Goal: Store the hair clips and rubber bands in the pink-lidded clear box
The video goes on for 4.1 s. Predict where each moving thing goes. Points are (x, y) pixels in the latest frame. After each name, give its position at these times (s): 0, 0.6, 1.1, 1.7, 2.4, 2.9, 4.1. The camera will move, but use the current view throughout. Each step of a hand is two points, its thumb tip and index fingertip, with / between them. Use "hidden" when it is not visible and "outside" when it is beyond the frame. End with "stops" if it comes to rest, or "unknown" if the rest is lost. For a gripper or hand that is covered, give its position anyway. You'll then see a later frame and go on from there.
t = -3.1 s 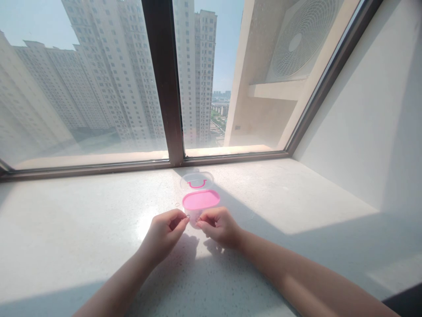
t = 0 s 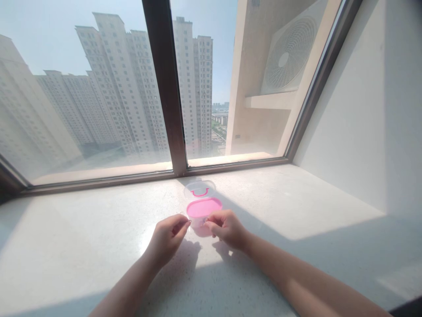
right hand: (208, 224)/(212, 233) (203, 229)/(215, 239) (202, 230)/(213, 240) (202, 231)/(209, 240) (201, 232)/(208, 241) stops

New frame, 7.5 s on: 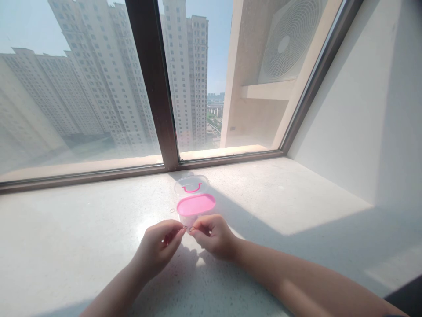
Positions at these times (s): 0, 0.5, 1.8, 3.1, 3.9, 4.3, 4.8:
left hand: (183, 231)/(183, 238) (183, 230)/(183, 237) (183, 235)/(196, 232) (189, 241)/(195, 233) (185, 233)/(193, 230) stops
right hand: (192, 233)/(195, 242) (192, 233)/(196, 242) (194, 233)/(193, 241) (192, 235)/(190, 236) (194, 235)/(187, 238) (193, 236)/(187, 236) (190, 233)/(189, 235)

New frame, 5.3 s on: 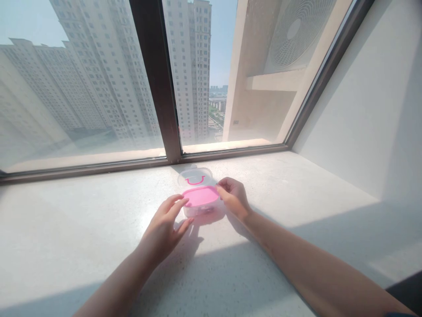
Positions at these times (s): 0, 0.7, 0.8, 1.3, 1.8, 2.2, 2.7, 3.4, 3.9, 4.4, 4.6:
small dark pink hair tie: (217, 187) (214, 192) (214, 192) (213, 193) stops
small light pink hair tie: (168, 213) (168, 213) (168, 213) (168, 213) (168, 213) (168, 213) (168, 216) (192, 225) (195, 229) stops
left hand: (188, 217)/(189, 201) (189, 217)/(191, 206) (189, 217)/(191, 205) (188, 217)/(191, 203) (178, 208)/(180, 197) (158, 205)/(159, 206) (169, 214)/(170, 218) (186, 226)/(186, 234) (191, 227)/(192, 235) stops
right hand: (215, 187)/(217, 191) (216, 196)/(218, 200) (216, 195)/(218, 200) (214, 195)/(217, 199) (219, 186)/(220, 195) (210, 208)/(212, 215) (202, 220)/(208, 231) (189, 248)/(193, 243) (195, 237)/(199, 248) stops

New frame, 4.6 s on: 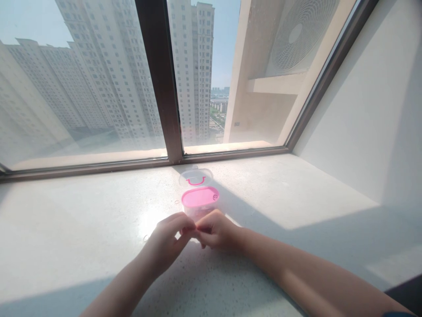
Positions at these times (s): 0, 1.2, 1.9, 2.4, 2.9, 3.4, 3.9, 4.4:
small light pink hair tie: (196, 229) (196, 226) (195, 228) (198, 227) (195, 229) (193, 223) (195, 221) (197, 220)
left hand: (193, 228)/(193, 236) (191, 225)/(197, 232) (195, 230)/(197, 236) (200, 228)/(196, 235) (195, 230)/(194, 239) (197, 220)/(191, 230) stops
right hand: (197, 237)/(202, 249) (199, 234)/(204, 243) (196, 234)/(205, 246) (198, 236)/(199, 247) (195, 233)/(203, 246) (198, 223)/(196, 230) (197, 219)/(197, 226) (197, 217)/(197, 224)

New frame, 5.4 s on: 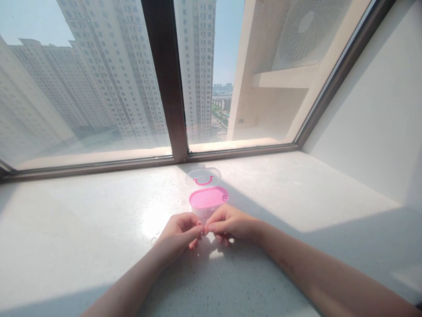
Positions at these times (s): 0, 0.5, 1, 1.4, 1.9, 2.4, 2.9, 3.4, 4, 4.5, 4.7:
right hand: (207, 231)/(207, 239) (207, 229)/(204, 236) (206, 228)/(203, 236) (205, 228)/(203, 235) (205, 228)/(204, 235) (205, 227)/(205, 234) (205, 227)/(204, 234) (205, 224)/(205, 231) (204, 229)/(207, 237) stops

